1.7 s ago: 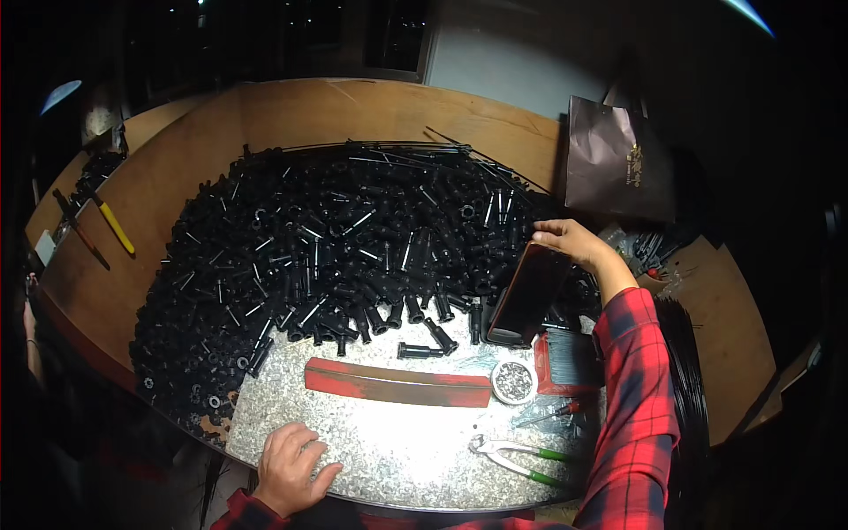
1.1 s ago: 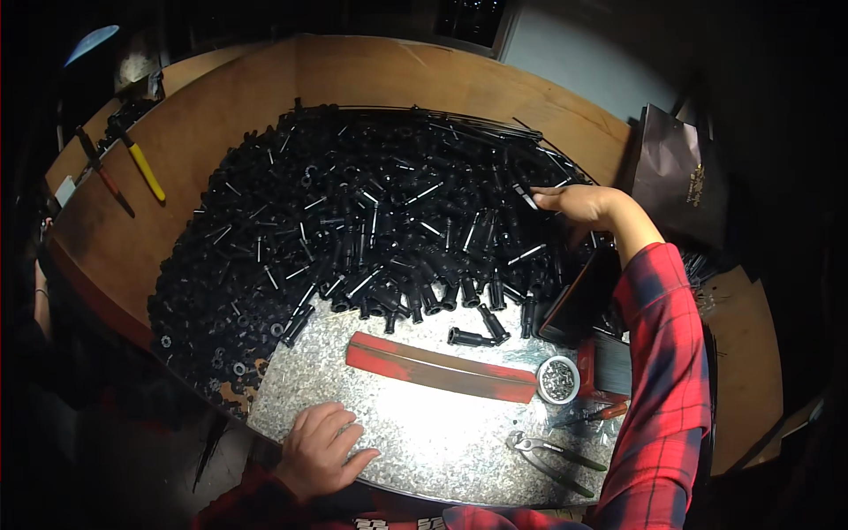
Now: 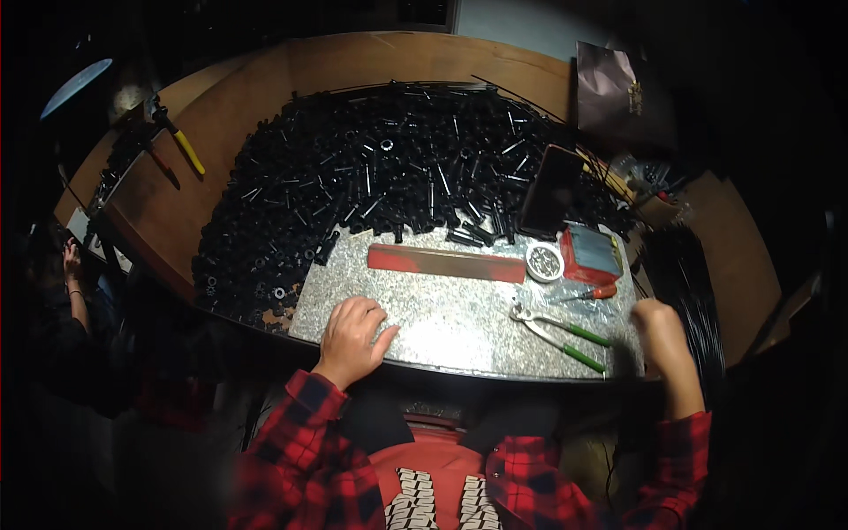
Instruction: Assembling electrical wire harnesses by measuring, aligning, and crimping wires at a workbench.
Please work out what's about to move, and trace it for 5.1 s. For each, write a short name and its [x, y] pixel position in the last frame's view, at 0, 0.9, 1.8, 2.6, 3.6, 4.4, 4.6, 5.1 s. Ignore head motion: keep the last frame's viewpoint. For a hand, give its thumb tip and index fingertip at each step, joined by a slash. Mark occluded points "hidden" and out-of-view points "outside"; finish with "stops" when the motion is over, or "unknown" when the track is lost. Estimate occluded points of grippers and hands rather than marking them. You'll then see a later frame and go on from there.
bundle of long thin black rods: hidden hidden [734, 224] [418, 286] [389, 262] [440, 327] [442, 315] [441, 316]
right hand: [640, 324]/[639, 319] [686, 335]/[686, 335] [740, 263]/[742, 270] [503, 321]/[498, 295] [477, 422]/[476, 400] [448, 399]/[445, 397] [452, 389]/[450, 376] [490, 428]/[477, 410]

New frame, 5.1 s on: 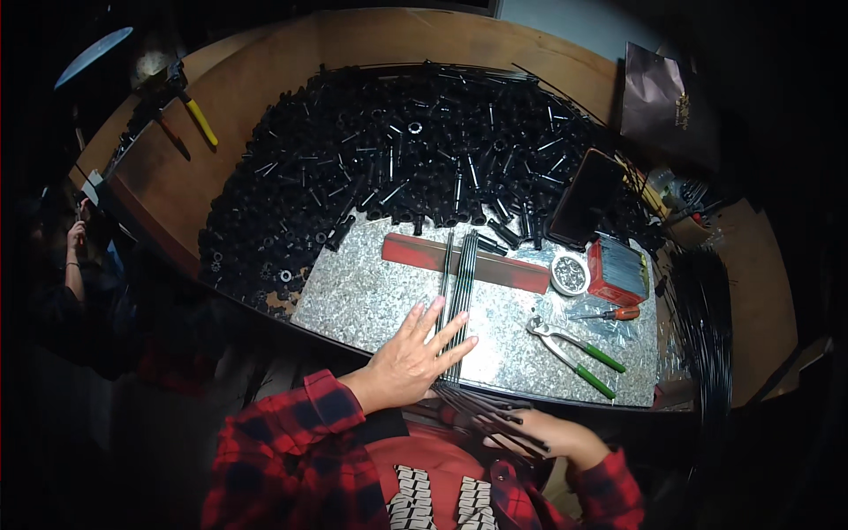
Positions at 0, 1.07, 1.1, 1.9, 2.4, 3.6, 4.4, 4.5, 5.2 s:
thin silver wire: hidden hidden hidden [508, 238] [494, 240] [485, 235] hidden hidden hidden
right hand: [490, 442]/[479, 420] [633, 272]/[634, 269] [634, 273]/[634, 269] [543, 256]/[525, 239] [520, 257]/[512, 244] [505, 246]/[501, 241] [641, 270]/[640, 267] [637, 261]/[637, 256] [527, 251]/[513, 236]

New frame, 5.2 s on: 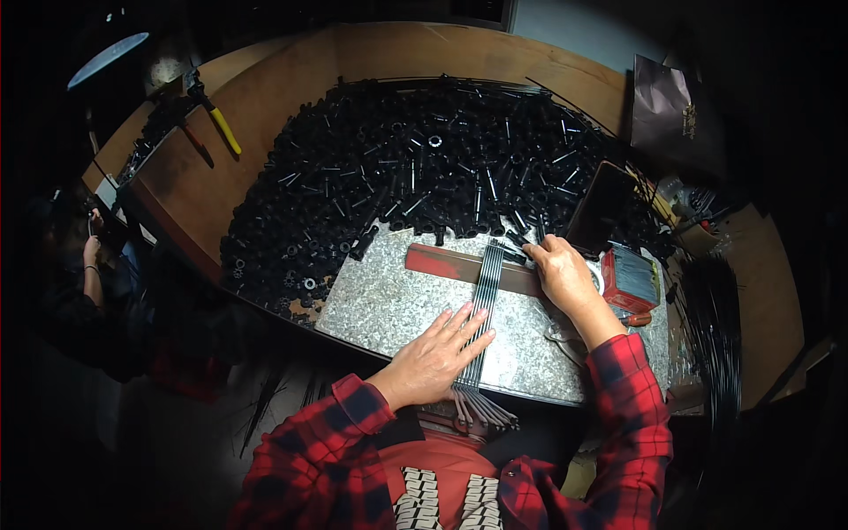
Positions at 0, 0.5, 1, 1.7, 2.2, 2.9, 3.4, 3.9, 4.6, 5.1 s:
bundle of long thin black rods: [480, 322] [478, 322] [476, 322] [477, 323] [477, 323] [478, 323] [479, 324] [478, 323] [524, 345] [526, 344]

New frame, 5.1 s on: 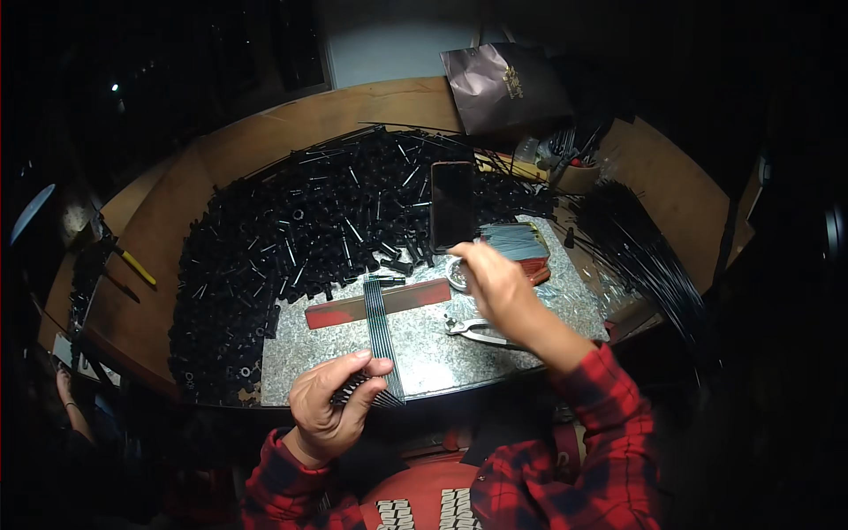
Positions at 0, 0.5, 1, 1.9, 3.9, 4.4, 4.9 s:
bundle of long thin black rods: [382, 344] [379, 349] [374, 354] [366, 359] [373, 401] [365, 346] [376, 390]
thin silver wire: [443, 252] [371, 369] [371, 377] [372, 382] hidden hidden hidden
left hand: [385, 381]/[370, 357] [371, 374]/[367, 360] [373, 379]/[370, 366] [374, 387]/[376, 376] [419, 418]/[411, 361] [384, 348]/[384, 349] [321, 365]/[337, 365]
right hand: [469, 269]/[456, 249] [428, 375]/[385, 356] [427, 388]/[382, 367] [426, 388]/[385, 372] [390, 357]/[395, 329] [419, 223]/[412, 184] [403, 400]/[378, 412]

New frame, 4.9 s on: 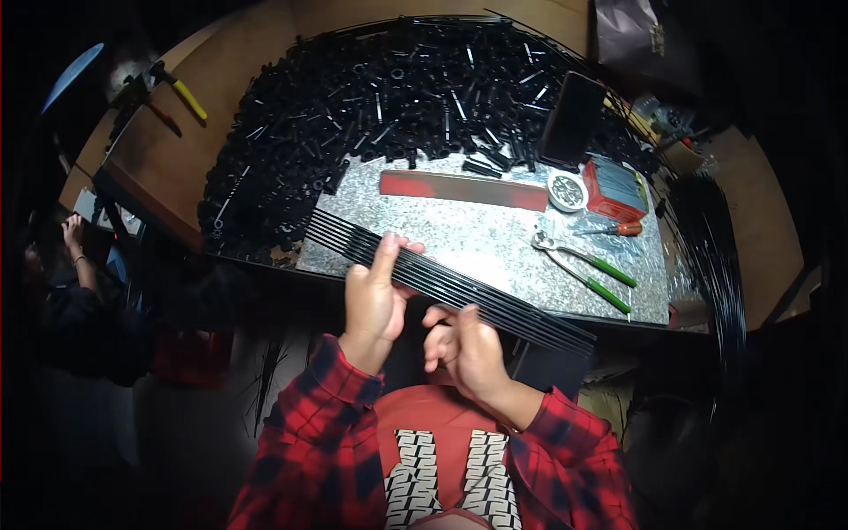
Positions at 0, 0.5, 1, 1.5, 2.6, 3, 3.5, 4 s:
bundle of long thin black rods: [444, 284] [601, 244] [508, 283] [562, 287] [481, 291] [481, 290] [480, 293] [474, 292]
black plastic flanged sleeve: hidden hidden hidden hidden [378, 170] [436, 247] [432, 262] [431, 236]
left hand: [390, 237]/[407, 242] [489, 370]/[504, 360] [491, 266]/[477, 182] [545, 320]/[562, 249] [391, 168]/[389, 162] [457, 242]/[463, 240] [457, 256]/[459, 260] [420, 232]/[440, 223]
right hand: [471, 304]/[434, 308] [586, 225]/[560, 244] [465, 331]/[465, 324] [499, 299]/[485, 286] [469, 285]/[467, 288] [465, 284]/[463, 286] stops

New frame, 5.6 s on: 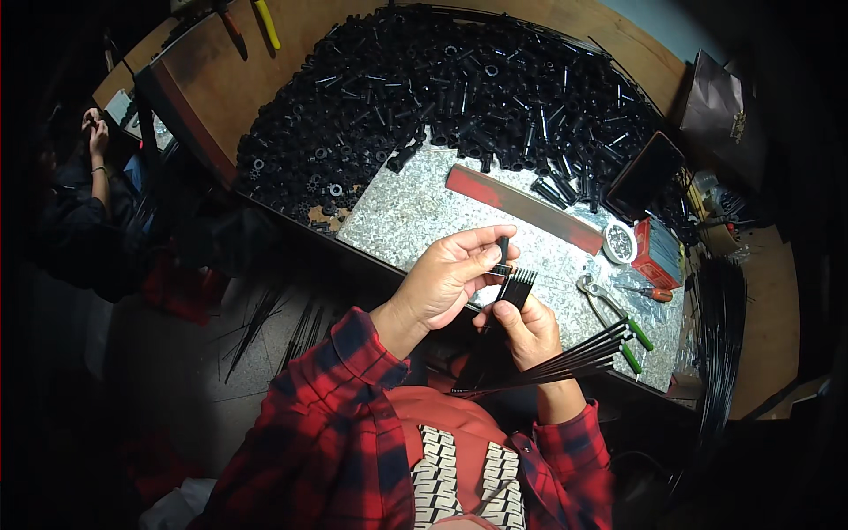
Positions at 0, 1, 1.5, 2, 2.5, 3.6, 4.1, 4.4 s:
bundle of long thin black rods: [502, 315] [503, 311] [505, 311] [506, 311] [505, 312] [492, 316] [484, 320] [491, 323]
left hand: [495, 252]/[511, 231] [487, 245]/[501, 226] [498, 246]/[510, 226] [496, 246]/[510, 230] [499, 251]/[513, 237] [487, 277]/[501, 263] [485, 274]/[498, 270] [475, 263]/[496, 266]

